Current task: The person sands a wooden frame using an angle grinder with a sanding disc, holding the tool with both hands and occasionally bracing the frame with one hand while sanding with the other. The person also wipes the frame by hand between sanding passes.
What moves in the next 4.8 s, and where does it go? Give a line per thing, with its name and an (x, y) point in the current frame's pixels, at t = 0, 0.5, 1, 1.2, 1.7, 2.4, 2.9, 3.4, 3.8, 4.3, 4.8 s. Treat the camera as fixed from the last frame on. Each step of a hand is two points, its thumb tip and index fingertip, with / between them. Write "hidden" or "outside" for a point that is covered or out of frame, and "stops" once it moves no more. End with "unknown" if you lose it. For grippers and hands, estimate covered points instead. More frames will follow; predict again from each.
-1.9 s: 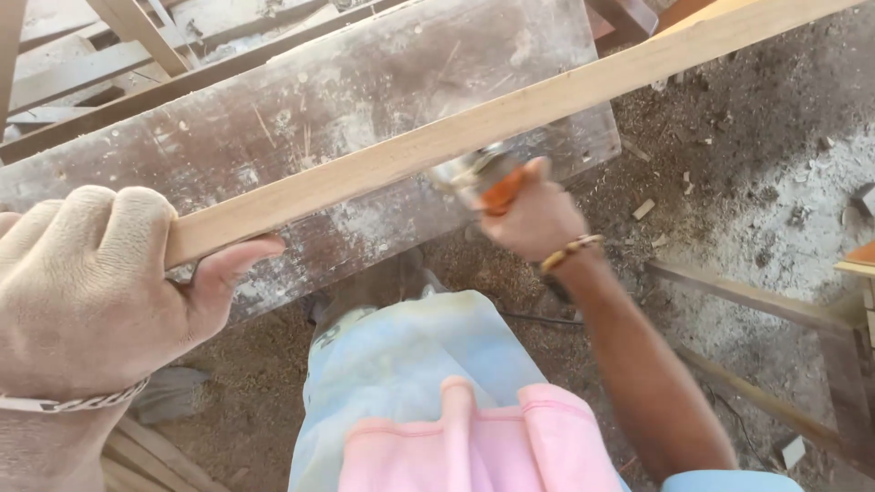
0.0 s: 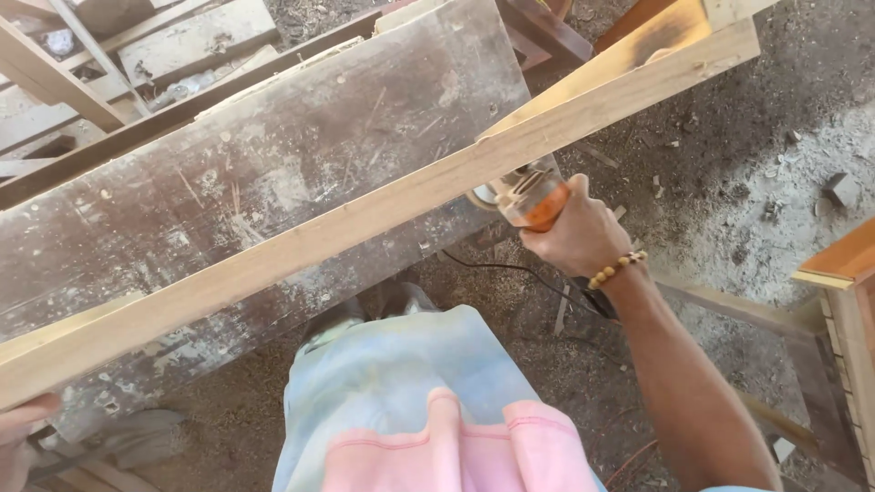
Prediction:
orange and black angle grinder: (539, 205) (570, 187) (541, 200) (471, 211) (302, 272) (385, 236) (424, 218) (422, 219) (336, 248) (249, 320) (264, 304)
long wooden frame: hidden hidden (400, 195) (317, 220) (52, 303) outside outside (55, 305) outside outside outside
right hand: (526, 237)/(566, 197) (561, 219)/(602, 179) (520, 225)/(565, 189) (450, 238)/(496, 197) (306, 299)/(337, 247) (351, 253)/(380, 231) (401, 239)/(444, 209) (390, 246)/(418, 226) (321, 281)/(368, 242) (240, 354)/(278, 301) (246, 342)/(287, 295)

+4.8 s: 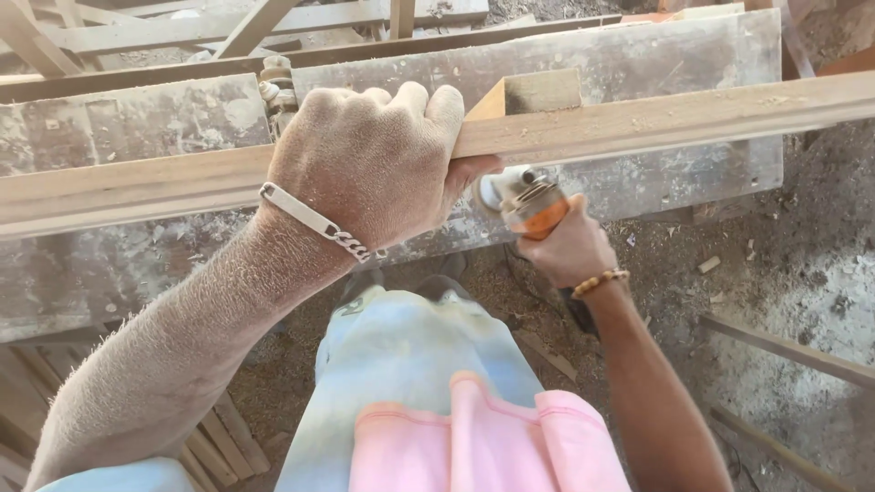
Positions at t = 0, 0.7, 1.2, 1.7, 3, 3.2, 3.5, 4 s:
orange and black angle grinder: (541, 216) (626, 195) (513, 226) (386, 231) (393, 229) (451, 235) (429, 233) (415, 233)
long wooden frame: (479, 138) (517, 151) (401, 161) (279, 174) (337, 166) (351, 182) (396, 177) (291, 202)
left hand: (498, 163)/(419, 129) (495, 180)/(414, 163) (409, 190)/(325, 159) (308, 201)/(220, 176) (292, 199)/(204, 168) (293, 208)/(206, 182) (282, 211)/(192, 185) (303, 226)/(213, 195)
right hand: (517, 243)/(556, 216) (599, 219)/(639, 196) (498, 252)/(540, 218) (381, 249)/(421, 212) (397, 252)/(420, 232) (432, 258)/(471, 230) (423, 259)/(456, 233) (395, 261)/(421, 243)

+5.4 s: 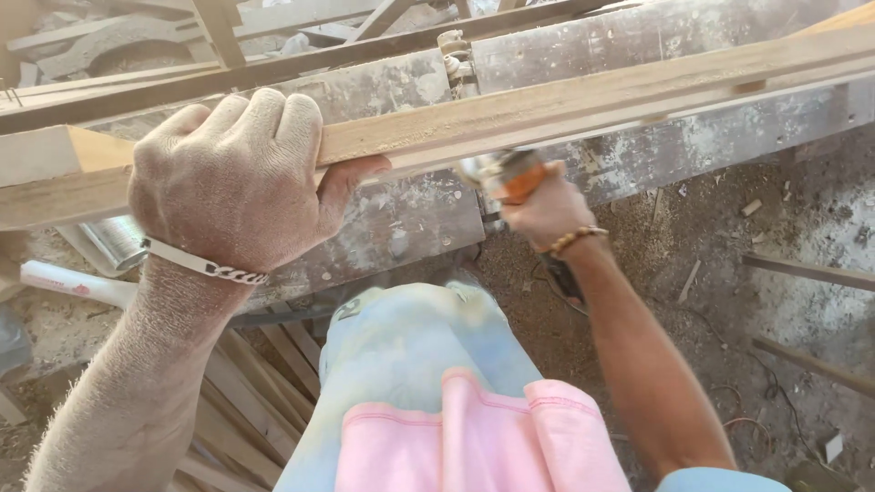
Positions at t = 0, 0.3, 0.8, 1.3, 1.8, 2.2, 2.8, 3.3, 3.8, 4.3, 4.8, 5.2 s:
orange and black angle grinder: (520, 179) (604, 168) (521, 194) (441, 199) (579, 180) (460, 205) (354, 260) (362, 264) (414, 236) (465, 220) (398, 249) (406, 237)
long wooden frame: (444, 128) (442, 145) (506, 132) (500, 132) (447, 148) (406, 168) (420, 176) (446, 179) (453, 178) (472, 178) (449, 175) (448, 169)
left hand: (390, 157)/(291, 157) (397, 179)/(297, 176) (355, 183)/(259, 131) (323, 175)/(221, 154) (253, 194)/(145, 175) (276, 215)/(186, 192) (363, 213)/(285, 172) (372, 208)/(296, 185) (365, 216)/(290, 180) (365, 224)/(285, 184) (366, 218)/(290, 176) (358, 217)/(285, 180)
right hand: (513, 216)/(517, 202) (569, 195)/(584, 179) (501, 221)/(510, 209) (442, 234)/(457, 205) (548, 209)/(559, 191) (442, 232)/(468, 206) (347, 286)/(376, 248) (359, 285)/(382, 261) (395, 268)/(429, 236) (449, 255)/(472, 227) (384, 269)/(424, 227) (394, 266)/(429, 225)

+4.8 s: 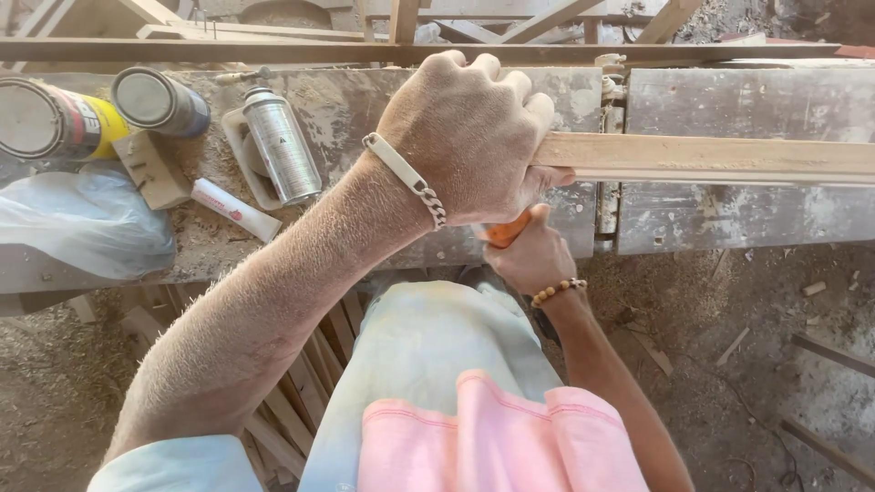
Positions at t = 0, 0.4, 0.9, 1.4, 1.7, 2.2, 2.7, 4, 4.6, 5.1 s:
orange and black angle grinder: (505, 231) (514, 222) (497, 230) (597, 222) (547, 233) (765, 262) (545, 247) (469, 255) (528, 251) (707, 263)
long wooden frame: (677, 156) (677, 151) (686, 152) (677, 165) (714, 172) (707, 195) (692, 216) (685, 200) (710, 213) (763, 230)
left hand: (567, 181)/(503, 128) (558, 179)/(496, 131) (561, 178)/(489, 130) (530, 193)/(466, 146) (525, 191)/(459, 154) (509, 209)/(461, 185) (589, 216)/(511, 170) (560, 199)/(510, 162) (579, 220)/(515, 172) (584, 234)/(520, 186)
right hand: (490, 247)/(533, 217) (499, 246)/(537, 216) (490, 251)/(527, 225) (572, 246)/(606, 226) (547, 257)/(574, 236) (724, 276)/(747, 265) (533, 275)/(570, 245) (467, 280)/(492, 254) (514, 275)/(539, 251) (674, 284)/(684, 269)

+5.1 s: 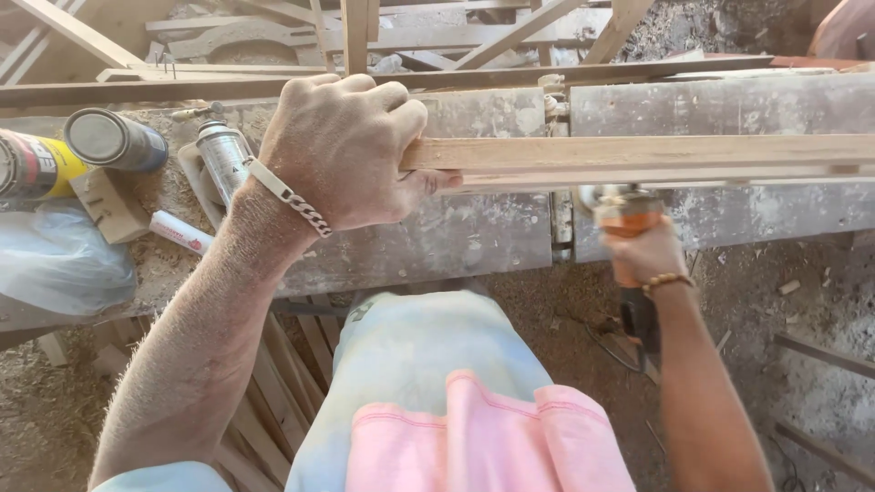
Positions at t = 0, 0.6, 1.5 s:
orange and black angle grinder: (630, 223) (683, 261) (447, 252)
long wooden frame: (615, 156) (641, 175) (589, 174)
left hand: (461, 182)/(394, 143) (432, 192)/(411, 130) (471, 189)/(425, 154)
right hand: (603, 246)/(613, 232) (646, 294)/(670, 266) (442, 290)/(489, 238)

